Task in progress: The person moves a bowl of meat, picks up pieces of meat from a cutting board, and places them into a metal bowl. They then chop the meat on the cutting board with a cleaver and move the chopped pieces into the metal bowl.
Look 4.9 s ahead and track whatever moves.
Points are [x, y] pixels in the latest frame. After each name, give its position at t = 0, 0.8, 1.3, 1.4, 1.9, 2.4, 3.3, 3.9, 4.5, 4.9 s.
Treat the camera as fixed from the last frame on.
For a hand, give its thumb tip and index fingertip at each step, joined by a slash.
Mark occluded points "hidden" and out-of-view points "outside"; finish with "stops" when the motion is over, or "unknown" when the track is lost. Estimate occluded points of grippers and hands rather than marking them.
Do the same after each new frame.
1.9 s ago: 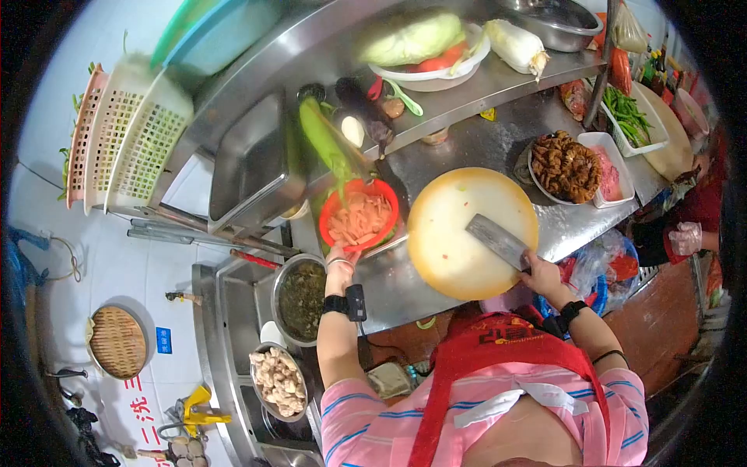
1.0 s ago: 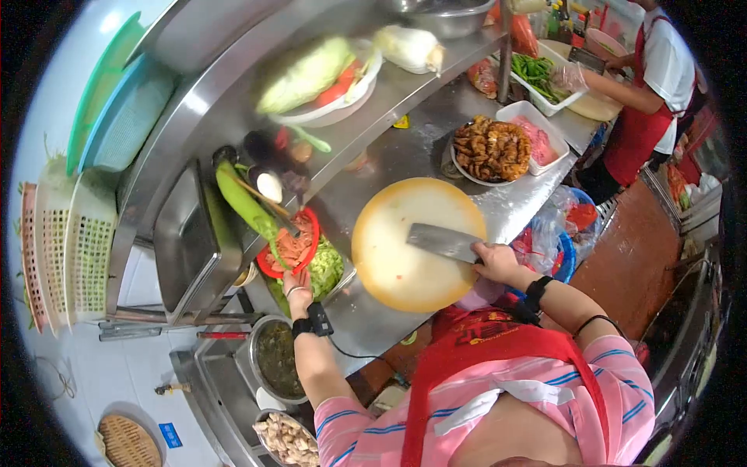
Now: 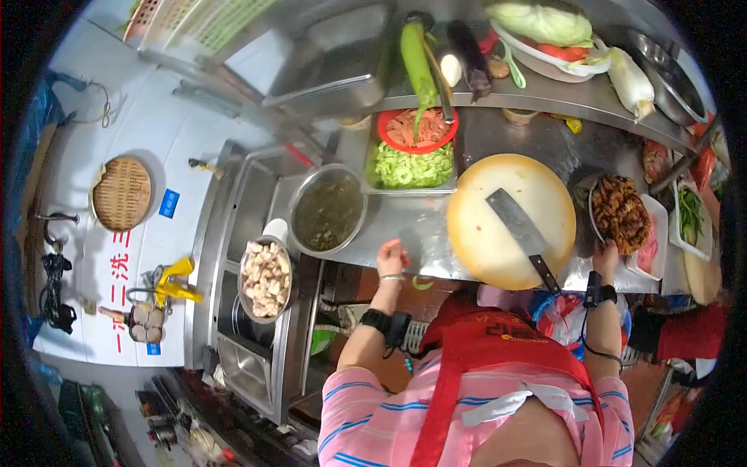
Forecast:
round metal bowl: [617, 216] [534, 222] [525, 234] [524, 234] [573, 207] [610, 234] [611, 270] [628, 303] [633, 312] [621, 303]
large mound of brown meat: [621, 214] [547, 215] [532, 227] [531, 227] [518, 159] [515, 186] [544, 203] stops
handful of pale bony meat pieces: hidden hidden hidden hidden [577, 207] [611, 237] [611, 274] [633, 214] [577, 222] [577, 222]
left hand: [396, 243]/[396, 241] [547, 230]/[551, 203] [529, 202]/[542, 175] [531, 198]/[541, 175] [502, 137]/[494, 122] [515, 211]/[527, 210] [598, 279]/[620, 276] [626, 226]/[639, 196] [621, 261]/[637, 262] [608, 284]/[611, 290]
right hand: [608, 239]/[605, 235] [558, 253]/[558, 245] [549, 253]/[547, 246] [549, 252]/[547, 248] [591, 236]/[589, 233] [611, 272]/[612, 269] [610, 312]/[612, 305] [621, 345]/[623, 336] [623, 353]/[626, 346] [615, 340]/[615, 335]

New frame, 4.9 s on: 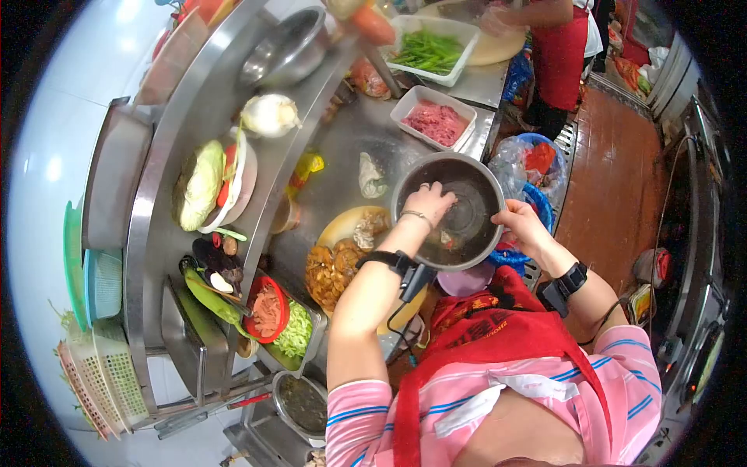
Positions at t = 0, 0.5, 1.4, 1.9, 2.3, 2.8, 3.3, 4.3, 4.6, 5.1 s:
cleaver with dark handle: [395, 265] [395, 265] [395, 265] [395, 265] [395, 265] [395, 265] [395, 265] [378, 247] [402, 236] [389, 245]
round metal bowl: [448, 211] [442, 216] [435, 219] [489, 203] [542, 200] [515, 170] [413, 175] [398, 166] stops
handful of pale bony meat pieces: [370, 228] [370, 228] [370, 228] [372, 225] [373, 222] [368, 225] [368, 220] [377, 274] [376, 265] [382, 276]
small meat scraps: [444, 208] [443, 214] [436, 221] [392, 201] hidden hidden hidden hidden hidden hidden
left hand: [442, 205]/[452, 199] [436, 215]/[442, 205] [437, 243]/[441, 228] [398, 196]/[390, 186] [366, 212]/[358, 209] [356, 225]/[348, 220] [373, 225]/[357, 210] [383, 285]/[370, 274] [386, 272]/[362, 262] [399, 289]/[376, 284]
right hand: [495, 217]/[491, 214] [487, 219]/[484, 218] [478, 222]/[474, 219] [528, 209]/[522, 205] [556, 195]/[560, 195] [552, 173]/[548, 171] [443, 184]/[441, 183] [427, 240]/[409, 231] [465, 244]/[455, 232] [440, 253]/[445, 244]

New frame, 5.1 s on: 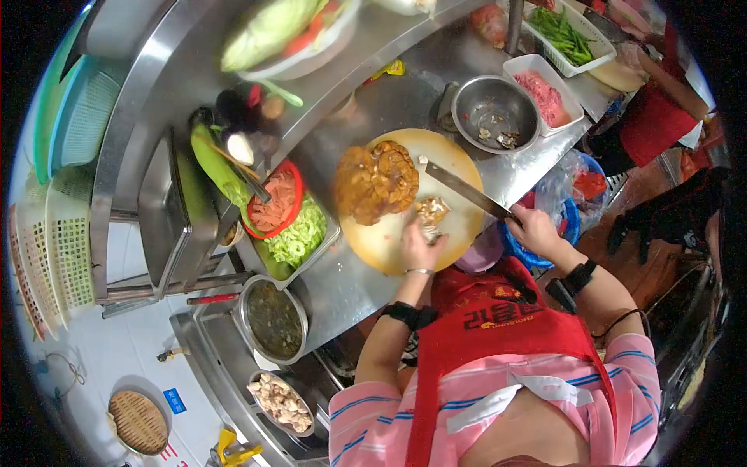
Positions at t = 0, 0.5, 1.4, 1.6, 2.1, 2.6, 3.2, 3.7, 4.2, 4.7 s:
cleaver with dark handle: [461, 188] [452, 218] [433, 220] [446, 222] [467, 203] [445, 205] [444, 215] [444, 219] [436, 227] [427, 228]
handful of pale bony meat pieces: [431, 215] [433, 225] [430, 227] [410, 231] [434, 213] [427, 211] [417, 222] [408, 238] stops
left hand: [441, 237]/[420, 220] [438, 245]/[420, 227] [439, 243]/[421, 234] [413, 242]/[391, 235] [436, 223]/[426, 215] [431, 222]/[424, 217] [429, 229]/[425, 227] [415, 247]/[391, 235] [418, 251]/[403, 244] [416, 249]/[408, 247]
right hand: [510, 223]/[517, 217] [509, 233]/[507, 226] [480, 237]/[474, 225] [496, 238]/[492, 228] [514, 224]/[520, 217] [489, 222]/[484, 213] [497, 226]/[495, 218] [494, 236]/[491, 222] [488, 237]/[489, 226] [473, 236]/[477, 225]

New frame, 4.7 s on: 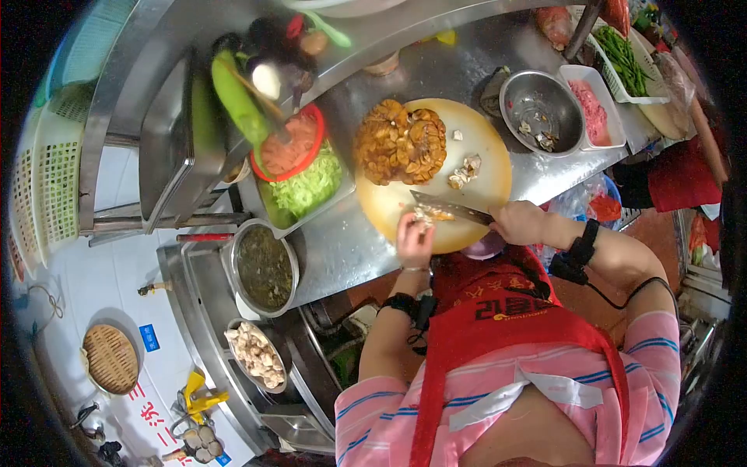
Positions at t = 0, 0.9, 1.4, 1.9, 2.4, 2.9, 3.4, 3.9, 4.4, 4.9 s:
cleaver with dark handle: [449, 208] [419, 206] [499, 194] [472, 206] [466, 204] [455, 213] [477, 183] [465, 204] [457, 199] [474, 192]
handful of pale bony meat pieces: [430, 215] [425, 212] [455, 194] [457, 200] [456, 195] [450, 200] [454, 192] [464, 179] stops
left hand: [432, 226]/[424, 222] [423, 229]/[415, 222] [447, 201]/[441, 199] [457, 218]/[448, 215] [456, 208]/[446, 208] [442, 219]/[433, 210] [446, 208]/[438, 199] [443, 202]/[439, 203] [434, 201]/[434, 201] [465, 216]/[445, 197]
right hand: [495, 229]/[501, 219] [466, 226]/[461, 216] [540, 231]/[543, 220] [517, 239]/[519, 227] [503, 232]/[502, 220] [497, 235]/[495, 220] [514, 218]/[519, 207] [512, 233]/[513, 225] [494, 226]/[494, 214] [511, 230]/[510, 215]

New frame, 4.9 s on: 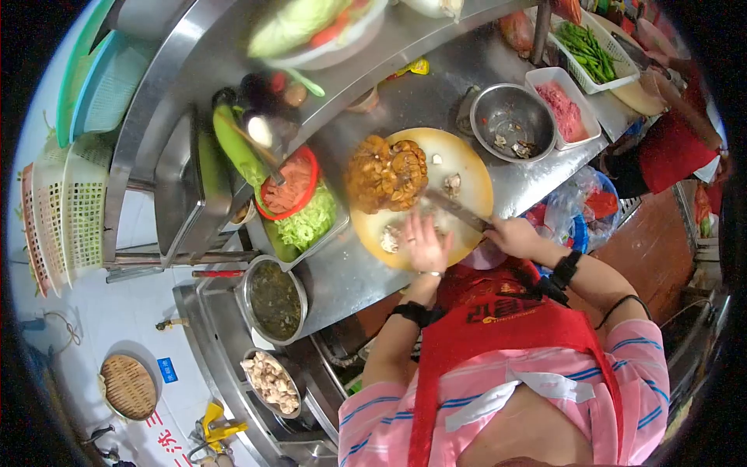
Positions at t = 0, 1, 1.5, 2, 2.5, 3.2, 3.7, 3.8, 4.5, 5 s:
cleaver with dark handle: [455, 209] [518, 161] [567, 133] [551, 155] [456, 218] [443, 229] [425, 229] [437, 224] [417, 229] [437, 231]
handful of pale bony meat pieces: [445, 201] [497, 124] [512, 131] stops
bony meat chunk with brown skin: [391, 238] [391, 238] [391, 238] [391, 238] [404, 235] [424, 241] [425, 240] stops
left hand: [449, 232]/[429, 217] [502, 121]/[491, 109] [457, 187]/[450, 166] [445, 144]/[432, 127] [408, 244]/[391, 228] [433, 255]/[430, 248] [434, 253]/[430, 248] [432, 250]/[426, 246] stops
right hand: [495, 238]/[493, 225] [524, 188]/[524, 184] [577, 173]/[579, 174] [566, 196]/[569, 196] [498, 237]/[495, 226] [494, 242]/[492, 231] [470, 244]/[469, 232] [479, 238]/[478, 228] [462, 246]/[461, 235] [485, 247]/[485, 237]

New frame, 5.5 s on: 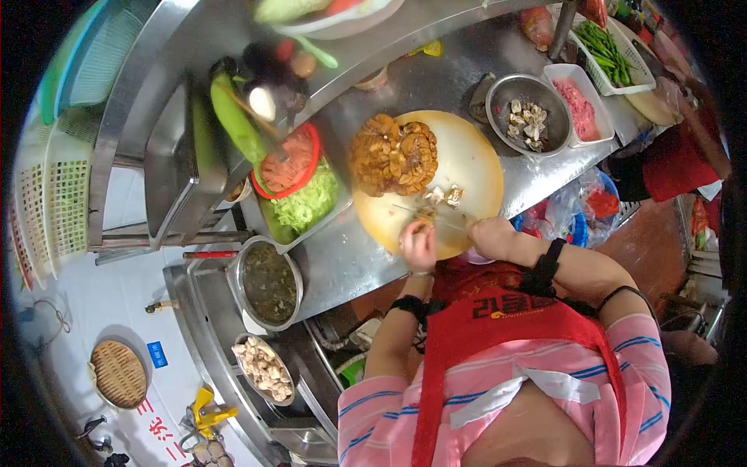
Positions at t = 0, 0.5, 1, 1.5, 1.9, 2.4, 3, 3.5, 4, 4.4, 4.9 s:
cleaver with dark handle: [432, 218] [424, 217] [475, 210] [449, 226] [437, 213] [433, 218] [448, 226] [439, 219] [418, 214] [433, 217] [419, 224]
bony meat chunk with brown skin: [425, 218] [407, 222] [433, 223] [430, 224] [431, 223] [429, 225] [390, 220] [419, 223] [418, 223] stops
left hand: [431, 231]/[428, 229] [417, 233]/[414, 227] [434, 232]/[431, 226] [431, 231]/[427, 230] [433, 226]/[429, 225] [433, 230]/[423, 228] [395, 222]/[381, 214] [424, 230]/[412, 226] [420, 232]/[411, 226] [413, 235]/[407, 230] [419, 230]/[413, 228]
right hand: [476, 239]/[476, 229] [467, 235]/[464, 222] [517, 236]/[520, 226] [501, 245]/[496, 233] [481, 233]/[478, 223] [479, 239]/[476, 229] [490, 247]/[491, 235] [487, 241]/[485, 231] [463, 232]/[462, 224] [478, 236]/[480, 223] [464, 242]/[462, 231]

